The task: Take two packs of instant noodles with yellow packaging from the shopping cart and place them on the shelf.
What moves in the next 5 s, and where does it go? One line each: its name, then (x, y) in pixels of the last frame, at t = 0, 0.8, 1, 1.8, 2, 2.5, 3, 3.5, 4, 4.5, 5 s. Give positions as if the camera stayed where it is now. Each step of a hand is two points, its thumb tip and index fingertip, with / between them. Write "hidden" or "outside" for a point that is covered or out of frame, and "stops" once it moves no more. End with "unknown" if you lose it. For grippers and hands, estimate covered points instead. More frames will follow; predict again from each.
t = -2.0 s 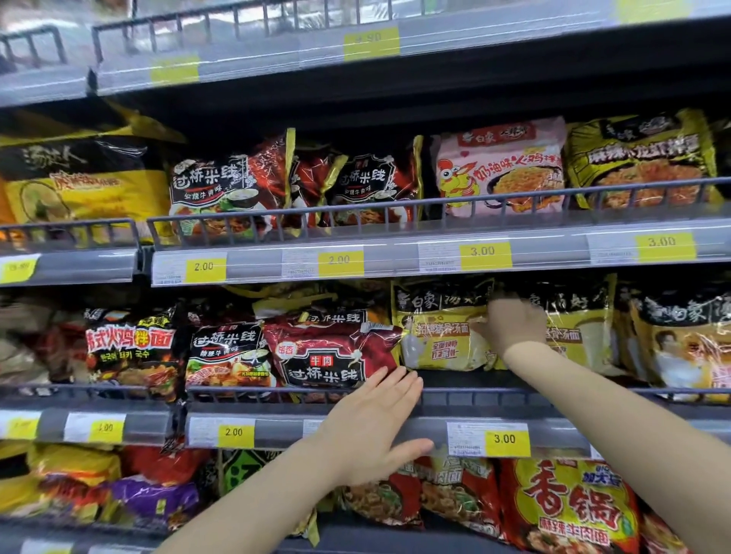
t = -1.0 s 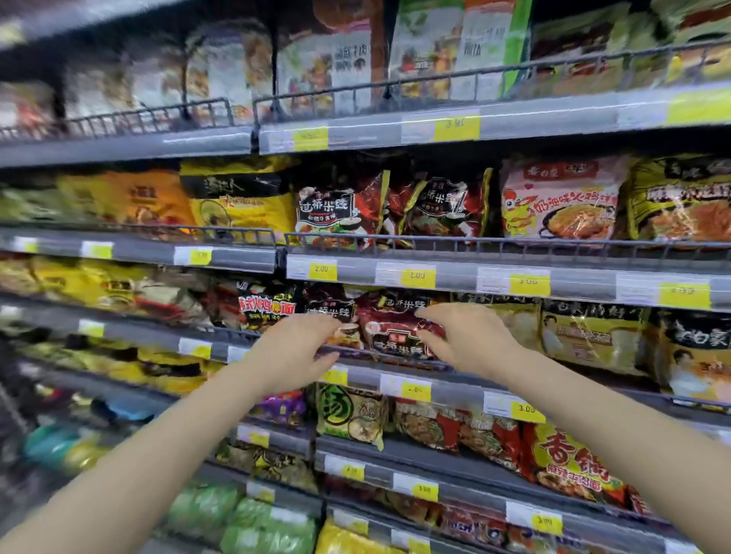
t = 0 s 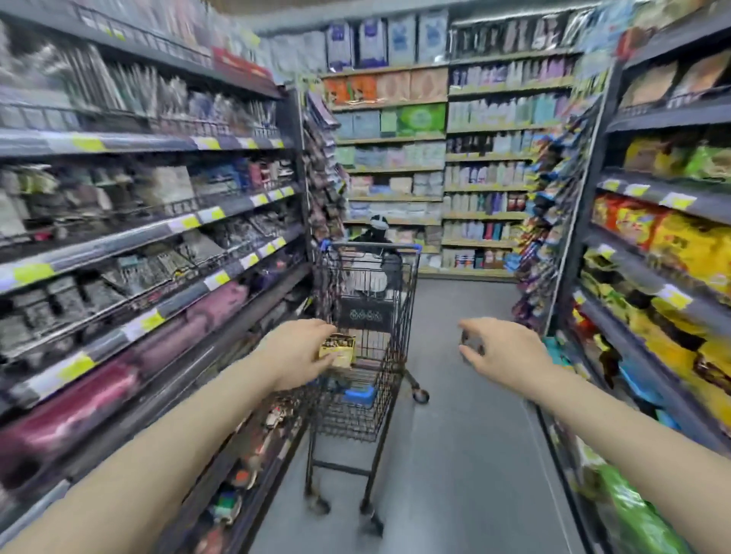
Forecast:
yellow instant noodle pack: (337, 352) (337, 352) (337, 352) (337, 352) (337, 352) (338, 351) (334, 351) (344, 335) (362, 320) (370, 319) (368, 318)
yellow instant noodle pack: hidden hidden hidden (324, 299) (324, 299) (324, 299) (324, 299) (324, 299) (335, 322) (341, 333) (340, 333)
left hand: (337, 352)/(337, 328) (295, 291)/(297, 280) (297, 283)/(298, 275) (313, 309)/(313, 311) (313, 316)/(313, 318) (312, 322)/(314, 322) (312, 322)/(314, 323) (313, 322)/(318, 314) (332, 336)/(332, 331) (335, 348)/(332, 329) (330, 342)/(332, 340)
right hand: (457, 339)/(455, 311) (370, 288)/(370, 279) (368, 277)/(369, 270) (360, 329)/(360, 330) (357, 340)/(358, 342) (345, 351)/(351, 346) (337, 350)/(342, 348) (348, 332)/(350, 331) (366, 317)/(369, 318) (373, 316)/(376, 317) (372, 314)/(375, 316)

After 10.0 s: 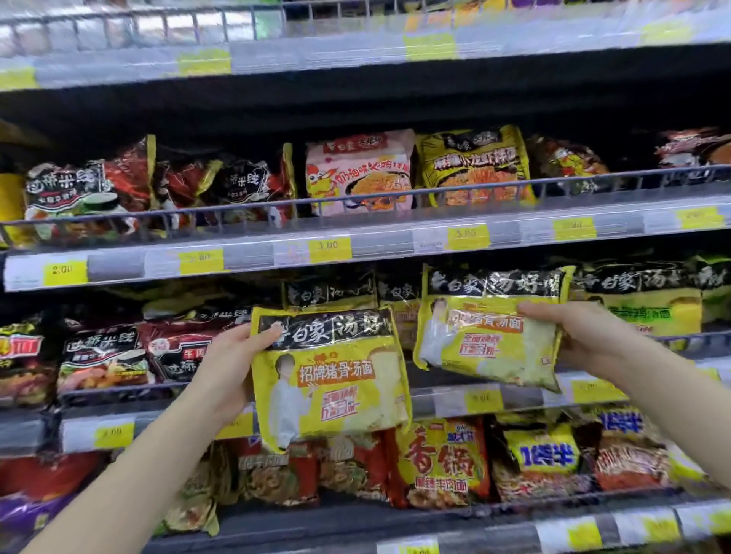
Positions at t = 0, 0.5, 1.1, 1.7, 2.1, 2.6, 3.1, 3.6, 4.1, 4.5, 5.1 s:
yellow instant noodle pack: (493, 326) (428, 308) (426, 313) (427, 301) (427, 301) (427, 301) (427, 301) (427, 301) (427, 301) (427, 301) (424, 308)
yellow instant noodle pack: (330, 375) (318, 377) (330, 367) (335, 356) (342, 339) (348, 313) (339, 325) (333, 320) (325, 322) stops
left hand: (287, 327)/(279, 337) (277, 321)/(272, 334) (289, 312)/(286, 323) (290, 306)/(296, 312) (272, 295)/(297, 307) (307, 413)/(298, 363) (312, 416)/(310, 354) (333, 332)/(313, 310) (323, 331)/(305, 330) (329, 330)/(312, 329) (415, 327)/(396, 315)
right hand: (511, 312)/(516, 317) (435, 288)/(465, 283) (457, 308)/(464, 299) (382, 310)/(386, 325) (371, 328)/(371, 331) (363, 304)/(379, 306) (357, 316)/(386, 313) (355, 316)/(381, 309) (366, 334)/(368, 322) (362, 343)/(366, 310) (480, 320)/(480, 321)

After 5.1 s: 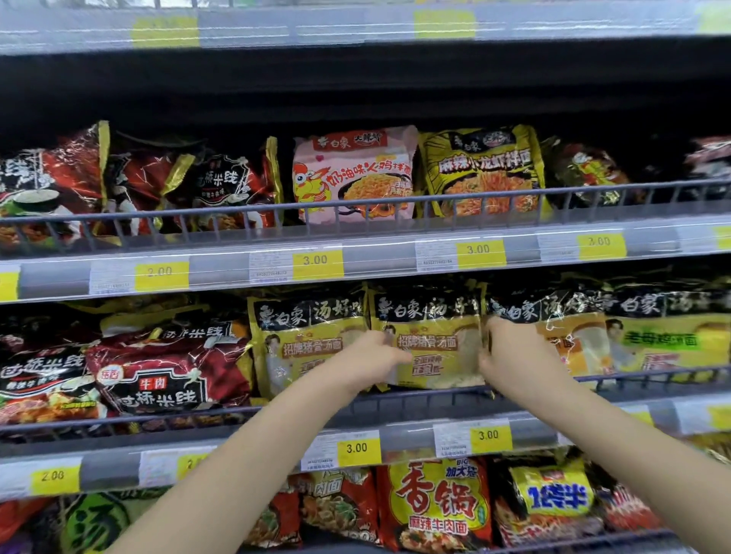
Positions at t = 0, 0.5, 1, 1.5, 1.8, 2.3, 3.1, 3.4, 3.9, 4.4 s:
orange and black noodle pack: (553, 331) (553, 331) (553, 331) (553, 331) (553, 335) (546, 334) (535, 329) stops
green and black noodle pack: (668, 331) (668, 331) (668, 331) (668, 331) (668, 331) (668, 331) (668, 331) (655, 326) (649, 328) (649, 326)
left hand: (415, 353)/(392, 336) (419, 354)/(398, 347) (425, 363)/(425, 361) (477, 340)/(475, 333) (524, 341)/(484, 325) (502, 338)/(501, 334) (585, 332)/(575, 334) (663, 348)/(603, 334) (629, 345)/(607, 341) (628, 340)/(628, 342)
right hand: (488, 345)/(488, 346) (462, 359)/(461, 335) (465, 361)/(466, 364) (552, 348)/(534, 338) (625, 342)/(611, 310) (610, 357)/(600, 336) (667, 335)/(650, 329) outside (693, 339)/(708, 328) (679, 319)/(701, 328)

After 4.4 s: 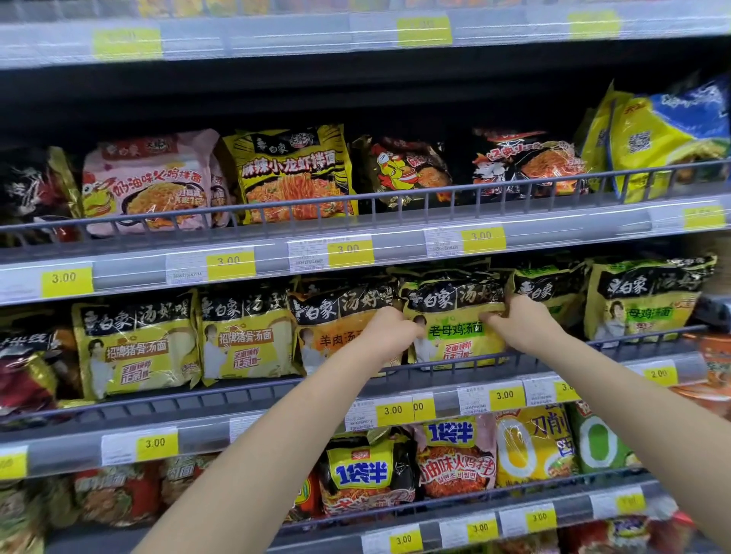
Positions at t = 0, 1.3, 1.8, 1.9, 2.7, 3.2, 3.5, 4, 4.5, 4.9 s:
green and black noodle pack: (455, 318) (426, 334) (426, 334) (426, 334) (426, 334) (426, 334) (426, 334) hidden hidden hidden
red and yellow noodle pack: (304, 493) (286, 461) (292, 438) (292, 438) (292, 434) (297, 428) (295, 430) (303, 430) stops
left hand: (421, 333)/(417, 336) (217, 484)/(227, 484) (237, 488)/(226, 492) (239, 491)/(229, 491) (257, 511)/(251, 451) (263, 507)/(257, 454) (254, 503)/(250, 457) (164, 495)/(164, 476) (170, 475)/(168, 458) (172, 473)/(166, 455)
right hand: (479, 311)/(500, 318) (282, 492)/(289, 467) (303, 509)/(304, 485) (304, 508)/(304, 488) (301, 495)/(284, 444) (308, 486)/(286, 428) (303, 486)/(281, 439) (192, 499)/(187, 475) (202, 497)/(194, 478) (209, 494)/(197, 468)

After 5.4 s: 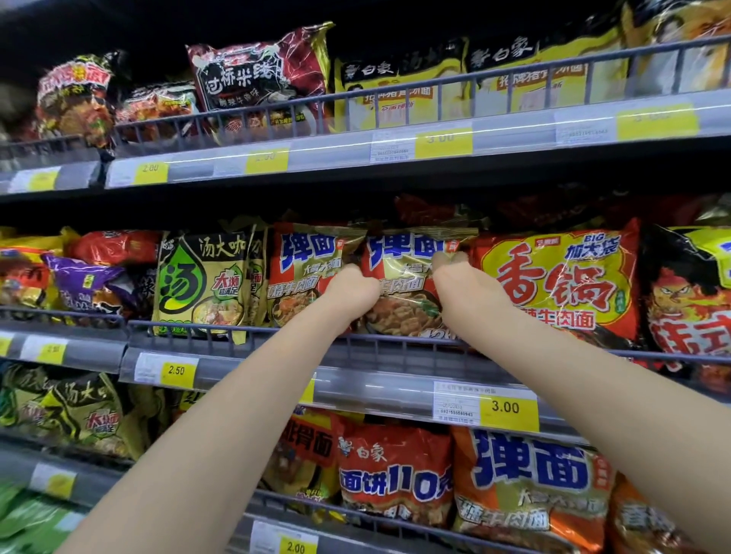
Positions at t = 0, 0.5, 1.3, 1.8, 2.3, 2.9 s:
left hand: (374, 285)/(367, 276) (371, 295)/(375, 294) (278, 265)/(274, 260) (284, 277)/(284, 279) (283, 297)/(279, 286) (299, 313)/(295, 316)
right hand: (461, 304)/(440, 257) (460, 297)/(438, 261) (332, 280)/(357, 284) (336, 292)/(343, 287) (354, 290)/(349, 282) (352, 292)/(349, 278)

